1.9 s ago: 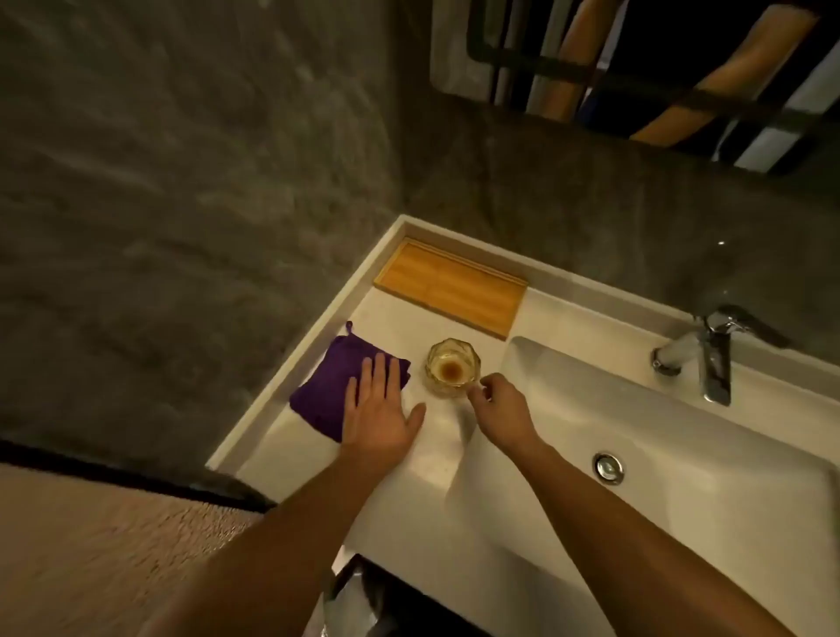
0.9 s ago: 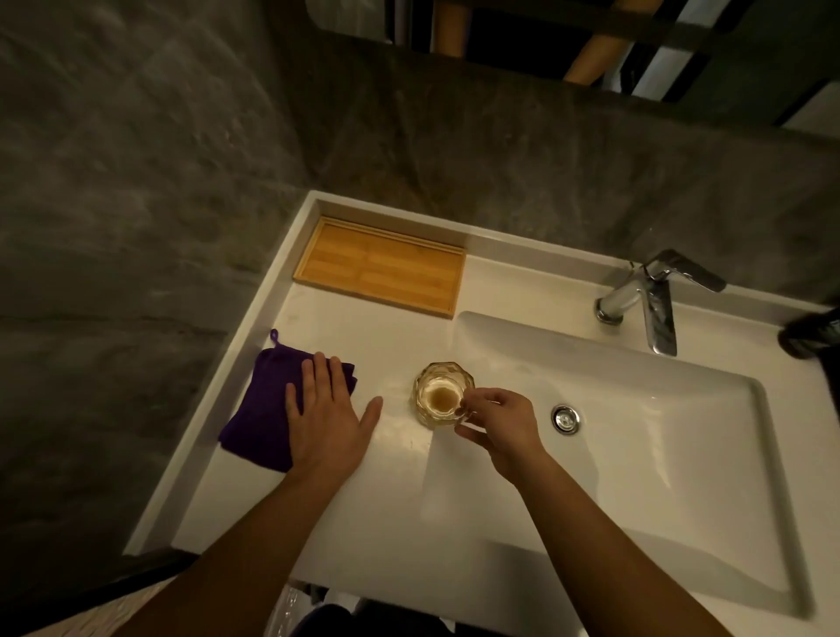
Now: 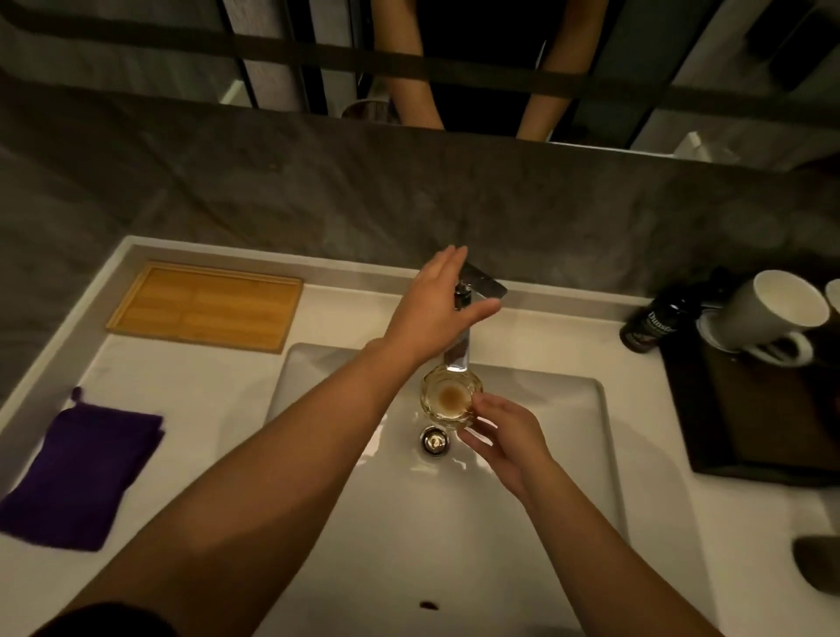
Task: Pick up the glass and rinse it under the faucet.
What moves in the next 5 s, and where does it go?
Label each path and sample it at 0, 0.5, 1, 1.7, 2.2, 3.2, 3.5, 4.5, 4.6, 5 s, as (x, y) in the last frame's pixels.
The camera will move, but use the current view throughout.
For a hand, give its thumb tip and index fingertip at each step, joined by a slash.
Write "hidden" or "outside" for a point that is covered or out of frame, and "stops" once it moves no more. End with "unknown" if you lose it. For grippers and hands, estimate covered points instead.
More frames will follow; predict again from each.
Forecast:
faceted clear glass: (450, 395) (449, 392) (457, 409) (447, 415) (438, 413) (449, 412) (447, 411) (442, 411) (448, 409) (445, 417)
left hand: (497, 297)/(461, 245) (503, 283)/(470, 253) (458, 284)/(437, 267) (419, 405)/(428, 405) (411, 404)/(418, 403) (427, 379)/(442, 397) (425, 372)/(445, 395) (433, 367)/(451, 391) (438, 380)/(453, 392) (418, 367)/(437, 396)
right hand: (473, 405)/(469, 401) (470, 401)/(465, 396) (478, 417)/(475, 413) (470, 417)/(463, 414) (463, 416)/(455, 413) (472, 397)/(447, 405) (471, 381)/(441, 406) (459, 379)/(443, 384) (460, 386)/(451, 382) (467, 396)/(448, 388)

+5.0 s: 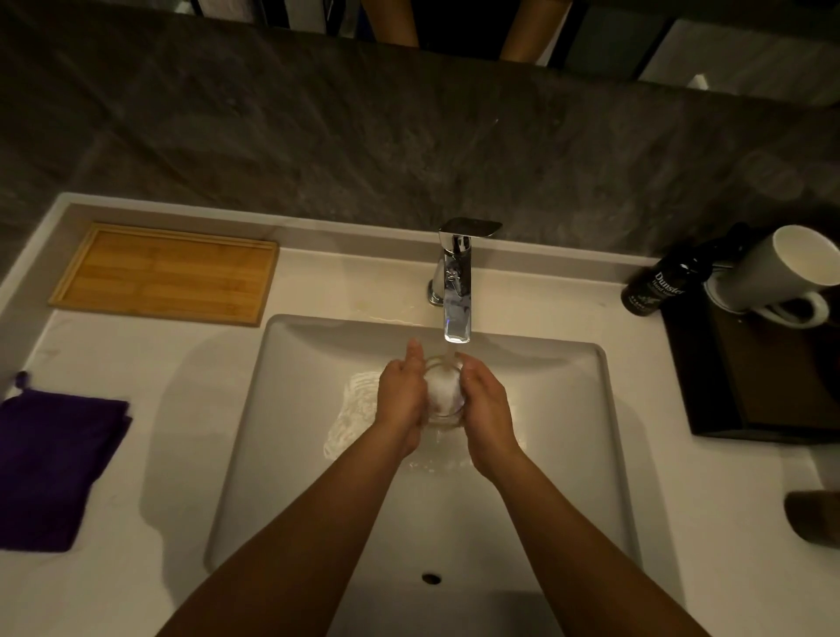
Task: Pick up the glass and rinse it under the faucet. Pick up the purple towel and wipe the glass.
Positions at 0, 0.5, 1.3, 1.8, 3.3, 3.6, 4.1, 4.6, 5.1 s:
faceted clear glass: (444, 390) (447, 385) (447, 382) (444, 389) (434, 380) (429, 384) (429, 417) (407, 416) (369, 400)
left hand: (413, 338)/(433, 368) (417, 350)/(446, 367) (419, 358)/(448, 367) (425, 373)/(452, 373) (401, 351)/(433, 360) (395, 353)/(430, 362) (418, 375)/(422, 405) (403, 440)/(402, 440) (270, 448)/(260, 428)
right hand: (466, 368)/(445, 360) (479, 351)/(447, 356) (475, 351)/(447, 358) (476, 338)/(443, 357) (474, 298)/(489, 246) (482, 325)/(496, 272) (454, 378)/(444, 424) (423, 415)/(419, 417) (388, 429)/(385, 384)

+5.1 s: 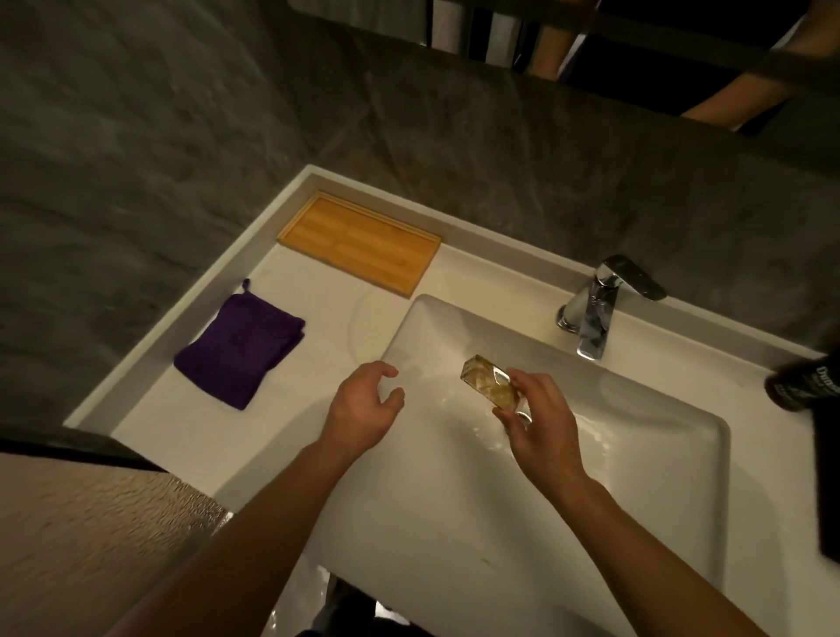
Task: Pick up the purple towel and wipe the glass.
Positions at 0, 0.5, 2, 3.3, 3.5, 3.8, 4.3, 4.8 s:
faceted clear glass: (490, 382) (443, 380) (341, 368) hidden hidden (358, 358) (350, 364) (334, 353)
purple towel: (240, 347) (240, 347) (310, 352) (341, 356) (342, 356) (340, 342) (321, 347) (307, 321)
left hand: (398, 392)/(394, 374) (340, 362)/(335, 351) (290, 326)/(321, 328) (343, 347)/(368, 343) (344, 347)/(370, 347) (325, 316)/(314, 291) (325, 318)/(343, 319) (283, 318)/(321, 317)
right hand: (498, 412)/(508, 373) (449, 392)/(470, 370) (337, 368)/(339, 370) (364, 348)/(347, 347) (365, 348)/(349, 351) (365, 338)/(353, 340) (330, 379)/(327, 328) (309, 365)/(328, 338)

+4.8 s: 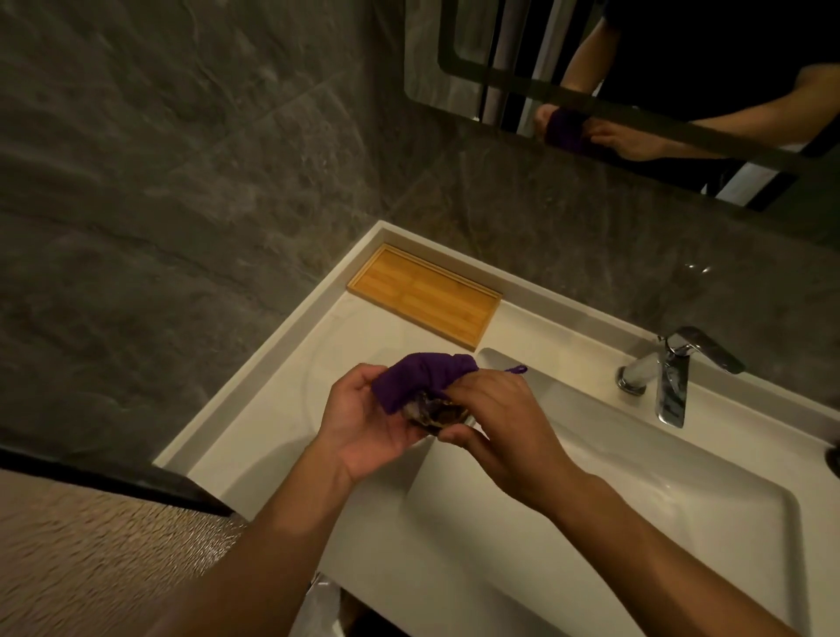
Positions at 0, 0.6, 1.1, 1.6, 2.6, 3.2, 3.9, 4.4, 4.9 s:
faceted clear glass: (437, 408) (422, 410) (430, 403) (454, 371) (451, 388) (452, 396) (449, 394) (450, 394) (465, 374)
purple towel: (425, 378) (438, 390) (462, 393) (464, 406) (468, 415) (472, 423) (466, 420) (465, 415) (478, 425)
left hand: (391, 372)/(424, 372) (415, 371)/(458, 380) (417, 361)/(473, 382) (443, 364)/(449, 342) (433, 357)/(477, 374) (431, 350)/(481, 373) (432, 358)/(484, 386) (410, 343)/(462, 357) (464, 367)/(473, 339)
right hand: (438, 423)/(440, 395) (457, 415)/(437, 394) (453, 441)/(448, 399) (489, 385)/(456, 390) (476, 411)/(445, 383) (475, 420)/(451, 386) (473, 407)/(443, 393) (483, 400)/(451, 393) (500, 387)/(452, 390)

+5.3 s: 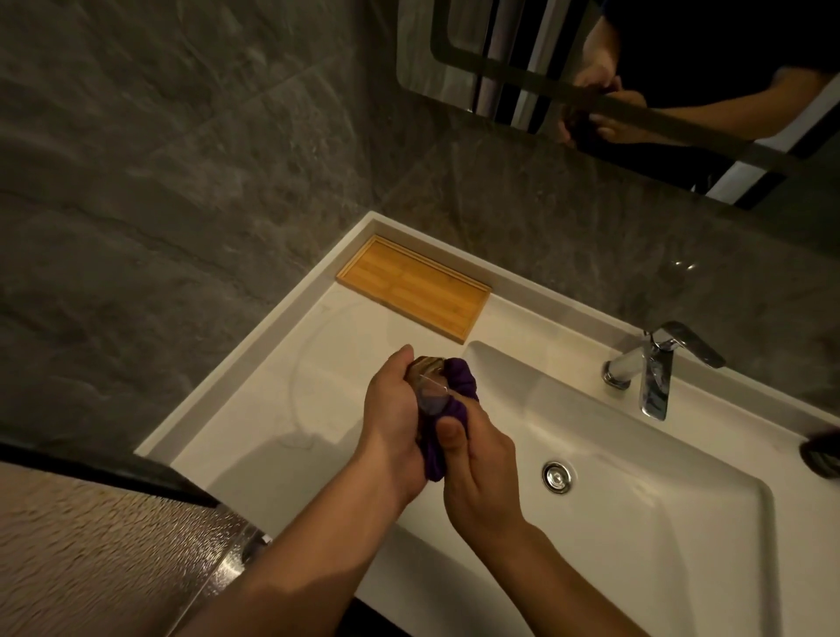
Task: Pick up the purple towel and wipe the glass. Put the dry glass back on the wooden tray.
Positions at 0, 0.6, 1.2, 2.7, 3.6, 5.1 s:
faceted clear glass: (429, 386) (437, 364) (450, 424) hidden (452, 381) (322, 350)
purple towel: (449, 415) (460, 407) (469, 449) (441, 392) (466, 386) (380, 394)
left hand: (414, 348)/(459, 370) (435, 361)/(432, 333) (462, 383)/(461, 382) (437, 379)/(458, 370) (447, 365)/(464, 390) (326, 365)/(322, 371)
right hand: (454, 400)/(423, 383) (473, 358)/(428, 362) (465, 367)/(451, 382) (445, 387)/(440, 333) (481, 335)/(454, 331) (362, 334)/(346, 348)

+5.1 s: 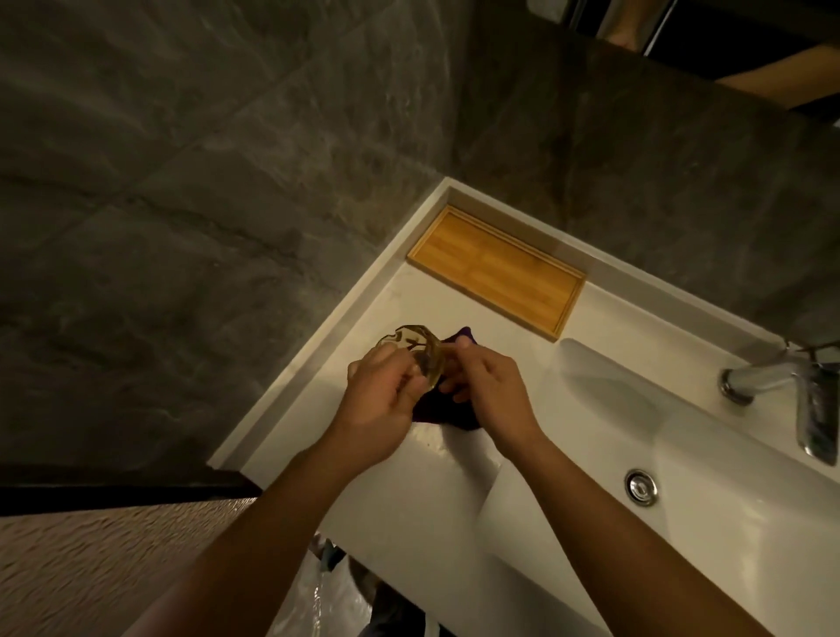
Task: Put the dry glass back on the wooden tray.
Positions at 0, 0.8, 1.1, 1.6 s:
faceted clear glass: (412, 357) (512, 310) (520, 274) (501, 261)
left hand: (418, 376)/(418, 387) (444, 327)/(420, 289) stops
right hand: (460, 341)/(436, 354) (535, 322)/(526, 329) (538, 286)/(536, 291) (524, 265)/(522, 270)

